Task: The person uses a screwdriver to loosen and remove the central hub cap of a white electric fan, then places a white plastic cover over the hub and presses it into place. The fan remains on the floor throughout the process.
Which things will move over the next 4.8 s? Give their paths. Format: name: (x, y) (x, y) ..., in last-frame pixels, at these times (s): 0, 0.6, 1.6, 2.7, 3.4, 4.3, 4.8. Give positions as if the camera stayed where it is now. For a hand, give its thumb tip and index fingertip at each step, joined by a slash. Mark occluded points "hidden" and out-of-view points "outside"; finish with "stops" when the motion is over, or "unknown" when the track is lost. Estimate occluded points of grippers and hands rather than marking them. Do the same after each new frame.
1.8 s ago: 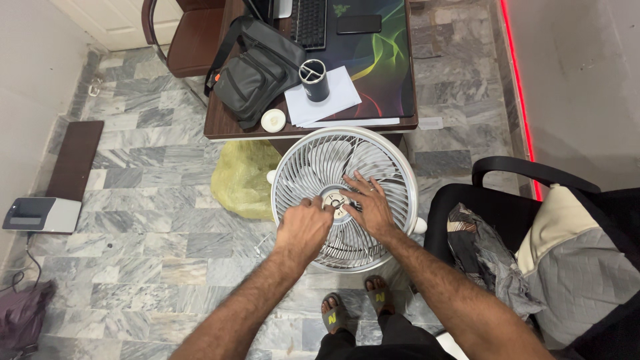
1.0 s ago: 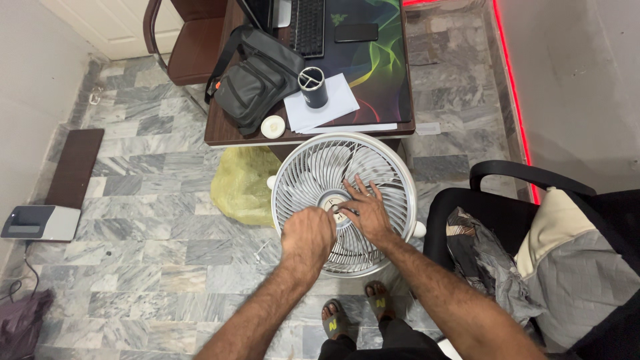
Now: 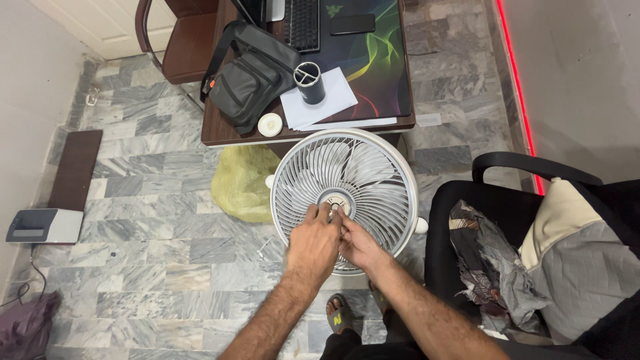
left hand: (330, 238)/(331, 213) (321, 241)/(322, 218) (318, 237)/(318, 221) (332, 226)/(318, 234) (334, 221)/(322, 233) (343, 230)/(332, 206) (323, 237)/(335, 208)
right hand: (342, 208)/(331, 214) (342, 211)/(335, 211) (340, 211)/(332, 212) (340, 213)/(333, 213) (342, 223)/(342, 199) stops

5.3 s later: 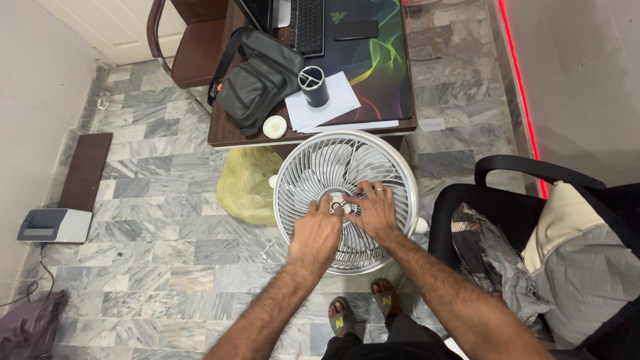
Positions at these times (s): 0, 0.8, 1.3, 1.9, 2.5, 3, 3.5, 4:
left hand: (325, 225)/(335, 207) (333, 219)/(320, 229) (342, 218)/(320, 234) (331, 223)/(326, 224) (347, 218)/(328, 229) (329, 227)/(327, 221) (328, 225)/(327, 227) (325, 230)/(336, 194)

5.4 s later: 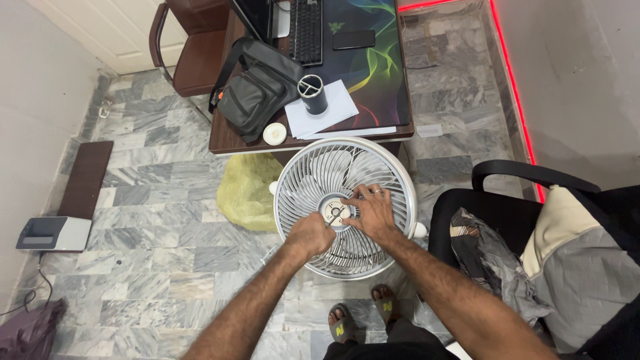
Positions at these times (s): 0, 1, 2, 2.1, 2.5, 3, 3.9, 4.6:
green-handled screwdriver: (329, 223) (330, 224) (337, 218) (332, 219) (291, 245) (301, 250) (306, 246) (306, 245)
left hand: (329, 231)/(319, 231) (332, 236)/(319, 247) (322, 242)/(323, 237) (319, 237)/(320, 233) (295, 249)/(286, 242) (303, 257)/(298, 247) (307, 254)/(301, 244) (307, 252)/(302, 244)
right hand: (344, 227)/(343, 203) (344, 229)/(341, 204) (343, 230)/(341, 205) (344, 230)/(340, 205) (342, 229)/(342, 203) (330, 229)/(330, 218) stops

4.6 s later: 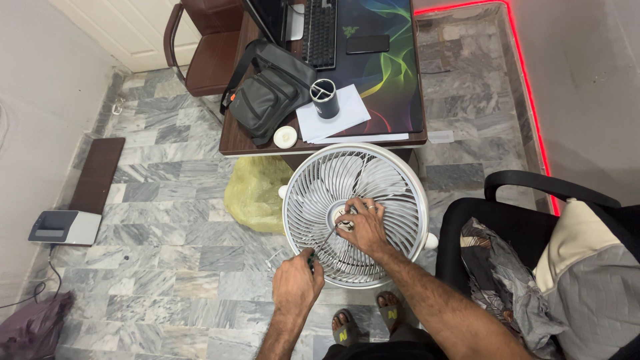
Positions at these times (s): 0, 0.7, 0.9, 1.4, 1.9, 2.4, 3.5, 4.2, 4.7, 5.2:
green-handled screwdriver: (315, 253) (316, 252) (318, 251) (317, 251) (319, 247) (326, 242) stops
left hand: (316, 261)/(311, 251) (317, 260)/(311, 251) (319, 258)/(313, 248) (319, 256)/(312, 247) (318, 255)/(304, 242) (321, 254)/(317, 257) (319, 254)/(318, 256) (327, 244)/(315, 256) (323, 259)/(325, 227) (317, 263)/(322, 235)
right hand: (338, 234)/(338, 226) (338, 234)/(338, 226) (338, 234)/(338, 226) (337, 234)/(337, 226) (338, 235)/(339, 224) (337, 235)/(339, 227) (337, 237)/(337, 228) (340, 233)/(341, 218) (331, 237)/(320, 240) (334, 234)/(324, 237)

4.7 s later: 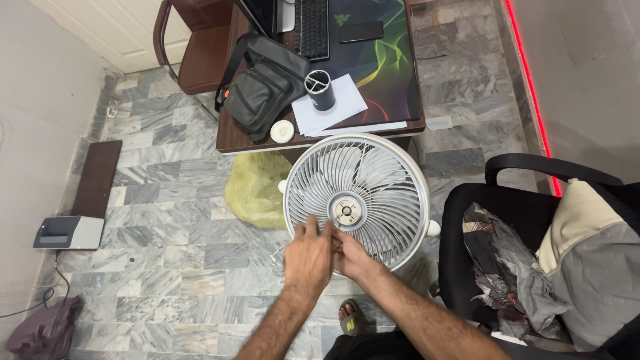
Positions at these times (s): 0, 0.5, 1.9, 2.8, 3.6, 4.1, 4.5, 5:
left hand: (325, 250)/(326, 218) (320, 254)/(323, 226) (329, 249)/(316, 225) (323, 245)/(322, 232) (323, 251)/(329, 223) (323, 245)/(327, 228) (323, 235)/(313, 244) (324, 232)/(307, 248)
right hand: (332, 228)/(322, 232) (336, 225)/(326, 230) (334, 221)/(326, 224) stops

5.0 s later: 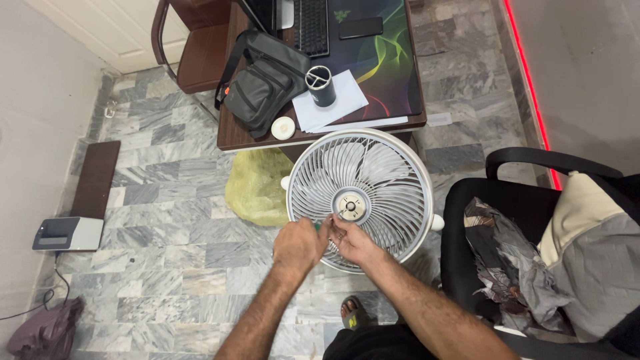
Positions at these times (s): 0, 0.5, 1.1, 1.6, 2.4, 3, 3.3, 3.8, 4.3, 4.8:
green-handled screwdriver: (319, 227) (334, 221) (333, 219) (334, 219) (336, 216) (329, 220) (323, 224) (328, 222) (335, 220) (329, 223)
left hand: (327, 226)/(310, 241) (323, 242)/(328, 220) (318, 242)/(323, 214) (315, 241)/(319, 223) (324, 235)/(328, 208) (321, 236)/(318, 219) (324, 234)/(312, 234) (332, 224)/(312, 234) (322, 237)/(322, 227) (334, 229)/(317, 232)

